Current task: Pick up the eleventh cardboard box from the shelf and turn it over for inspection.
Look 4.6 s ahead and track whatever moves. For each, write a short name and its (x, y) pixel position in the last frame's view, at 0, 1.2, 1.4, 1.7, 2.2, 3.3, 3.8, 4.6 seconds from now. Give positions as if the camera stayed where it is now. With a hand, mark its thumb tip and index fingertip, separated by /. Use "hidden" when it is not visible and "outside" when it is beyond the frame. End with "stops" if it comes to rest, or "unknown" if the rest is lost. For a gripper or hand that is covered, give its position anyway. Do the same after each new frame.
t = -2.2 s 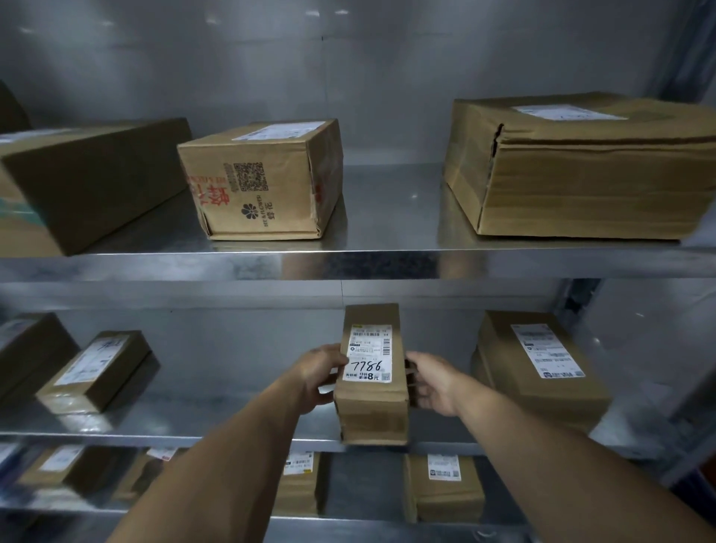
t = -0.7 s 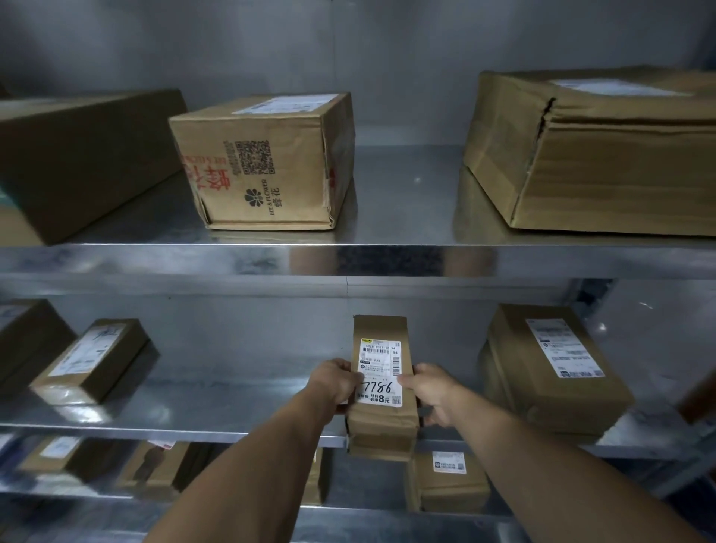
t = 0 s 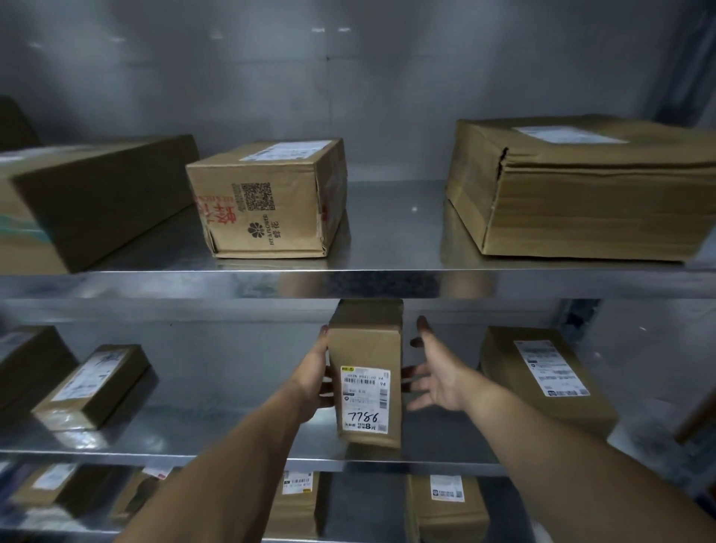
narrow cardboard box marked 7786: (367, 373) (371, 381) (372, 374) (375, 361) (377, 399) (382, 396) (370, 385) (371, 405)
left hand: (329, 328)/(347, 358) (350, 341)/(348, 356) (347, 331)/(352, 349) (330, 319)/(344, 349) (371, 390)/(358, 393) (353, 383)/(349, 396) (336, 369)/(350, 387) (350, 398)/(347, 400)
right hand: (417, 322)/(410, 346) (386, 340)/(396, 354) (396, 319)/(395, 343) (415, 312)/(404, 342) (383, 381)/(402, 388) (395, 402)/(401, 407) (404, 402)/(403, 379) (378, 402)/(386, 402)

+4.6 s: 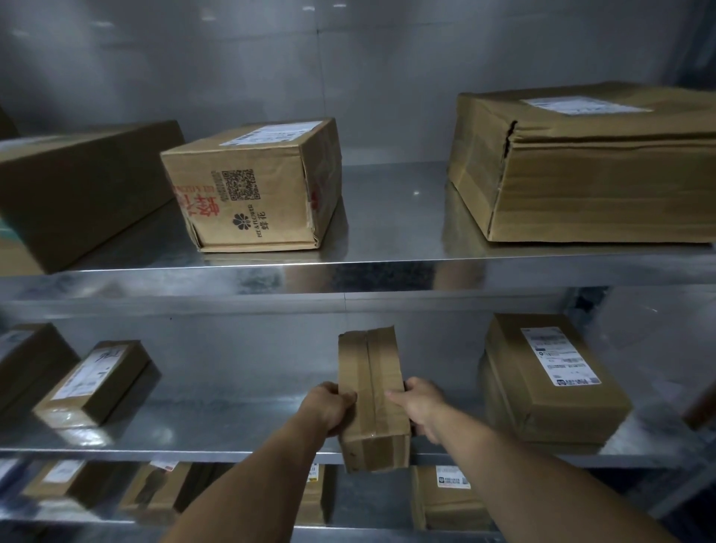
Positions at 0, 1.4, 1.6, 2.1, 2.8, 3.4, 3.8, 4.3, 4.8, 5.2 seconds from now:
narrow cardboard box marked 7786: (374, 397) (366, 361) (367, 369) (374, 370) (368, 363) (380, 390) (378, 390) (375, 382) (372, 369) (375, 368)
left hand: (352, 391)/(349, 393) (328, 319)/(348, 347) (344, 327)/(349, 347) (356, 332)/(351, 350) (328, 317)/(353, 338) (356, 406)/(354, 395) (360, 401)/(352, 390) (338, 380)/(348, 399) (342, 374)/(356, 383) (348, 366)/(362, 373)
right hand: (381, 394)/(389, 394) (394, 309)/(390, 342) (383, 321)/(386, 340) (381, 333)/(391, 346) (411, 309)/(402, 348) (386, 394)/(400, 399) (390, 395)/(405, 398) (403, 396)/(399, 402) (406, 393)/(410, 371) (409, 374)/(396, 379)

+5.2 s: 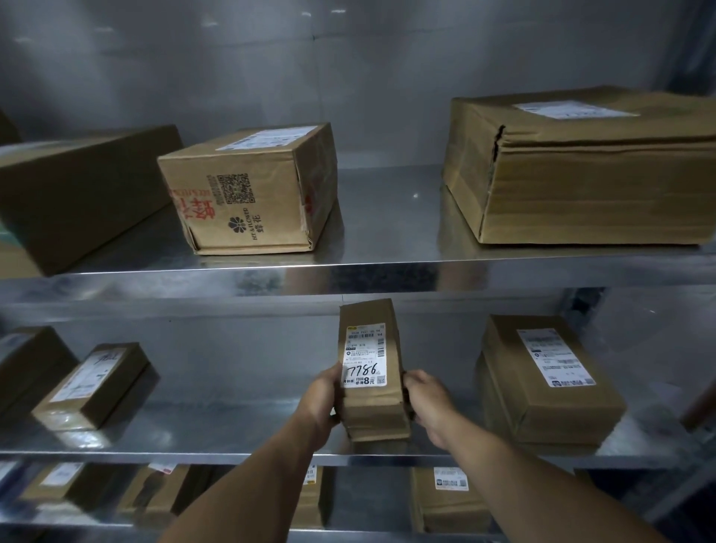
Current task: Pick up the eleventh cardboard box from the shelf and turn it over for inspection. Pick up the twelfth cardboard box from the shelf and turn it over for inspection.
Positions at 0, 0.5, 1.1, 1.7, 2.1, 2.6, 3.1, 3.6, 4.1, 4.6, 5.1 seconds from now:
narrow cardboard box marked 7786: (371, 369) (382, 375) stops
left hand: (344, 368)/(359, 374) (358, 365)/(366, 374) (359, 366)/(365, 375) (362, 372)/(367, 380) (361, 377)/(366, 383) (363, 380)/(370, 384) (362, 384)/(365, 382) (368, 377)/(369, 388) (429, 367)/(427, 384) (507, 360)/(494, 366) (512, 342)/(511, 364)
right hand: (405, 376)/(393, 380) (407, 373)/(397, 381) (408, 377)/(401, 381) (409, 378)/(400, 385) (410, 383)/(400, 391) (411, 385)/(399, 395) (413, 386)/(402, 397) (434, 386)/(428, 401) (474, 369)/(467, 383) (613, 353)/(595, 361) (573, 347)/(557, 367)

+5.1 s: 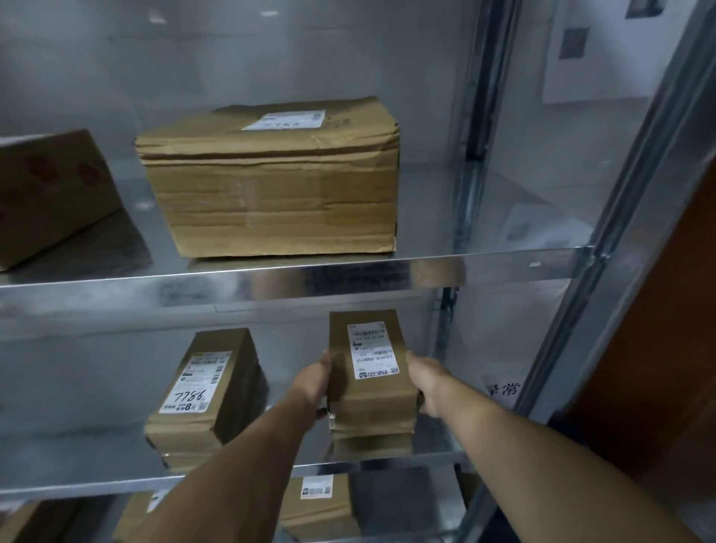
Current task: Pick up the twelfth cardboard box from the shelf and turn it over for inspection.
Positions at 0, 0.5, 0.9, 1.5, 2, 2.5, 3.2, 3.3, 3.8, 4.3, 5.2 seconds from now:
wider brown cardboard box with white label: (373, 373) (371, 367) (369, 369) (360, 378) (361, 371) (356, 367) (354, 362) (356, 360) (351, 362) (347, 367) (357, 381)
left hand: (329, 349)/(337, 369) (326, 342)/(335, 360) (311, 350)/(324, 359) (317, 345)/(329, 370) (311, 344)/(322, 361) (306, 336)/(326, 356) (309, 353)/(322, 359) (308, 346)/(322, 354) (303, 347)/(312, 353) (317, 349)/(316, 342) (304, 340)/(322, 350)
right hand: (406, 348)/(402, 368) (410, 339)/(396, 361) (414, 341)/(406, 362) (394, 347)/(392, 359) (398, 345)/(396, 350) (407, 326)/(397, 348) (390, 343)/(385, 352) (393, 344)/(387, 353) (402, 357)/(396, 340) (380, 363)/(370, 366) (383, 372)/(373, 377)

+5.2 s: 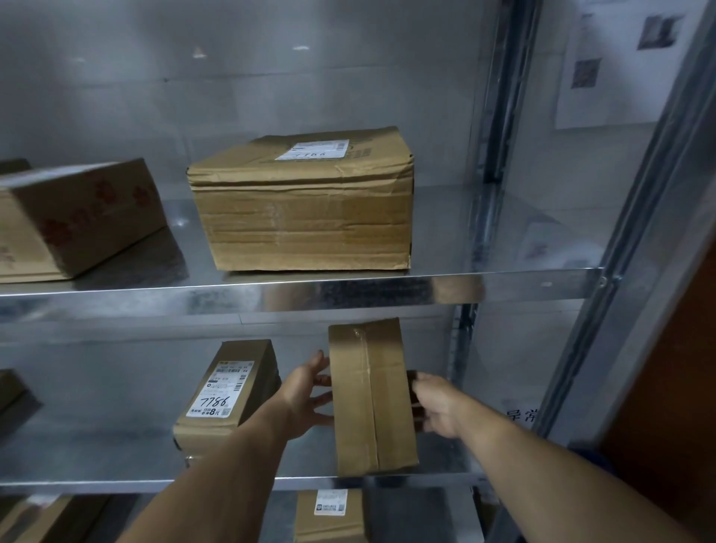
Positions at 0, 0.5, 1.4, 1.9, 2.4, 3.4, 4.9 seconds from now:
wider brown cardboard box with white label: (373, 395) (367, 382) (366, 384) (368, 380) (364, 381) (382, 399) (381, 382)
left hand: (322, 352)/(339, 363) (332, 352)/(342, 358) (321, 347)/(338, 364) (334, 358)/(337, 364) (315, 346)/(329, 359) (354, 389)/(346, 394) (351, 375)/(347, 380)
right hand: (398, 387)/(388, 391) (393, 359)/(391, 363) (405, 343)/(396, 361) (390, 351)/(387, 366) (403, 358)/(390, 369) (392, 397)/(404, 408) (405, 362)/(407, 360)

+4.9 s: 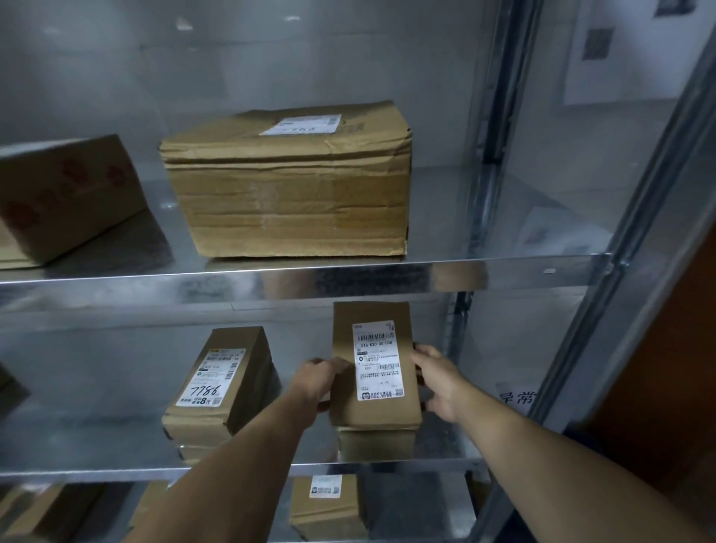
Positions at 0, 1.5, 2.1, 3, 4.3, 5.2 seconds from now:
wider brown cardboard box with white label: (376, 369) (373, 372) (372, 365) (374, 402) (369, 383) (366, 397)
left hand: (346, 363)/(342, 368) (342, 333)/(336, 345) (342, 324)/(343, 336) (353, 386)/(346, 409) (327, 365)/(338, 391) (347, 371)/(340, 377)
right hand: (401, 349)/(403, 347) (395, 334)/(404, 340) (403, 312)/(401, 335) (392, 376)/(403, 392) (404, 371)/(401, 379) (368, 365)/(386, 371)

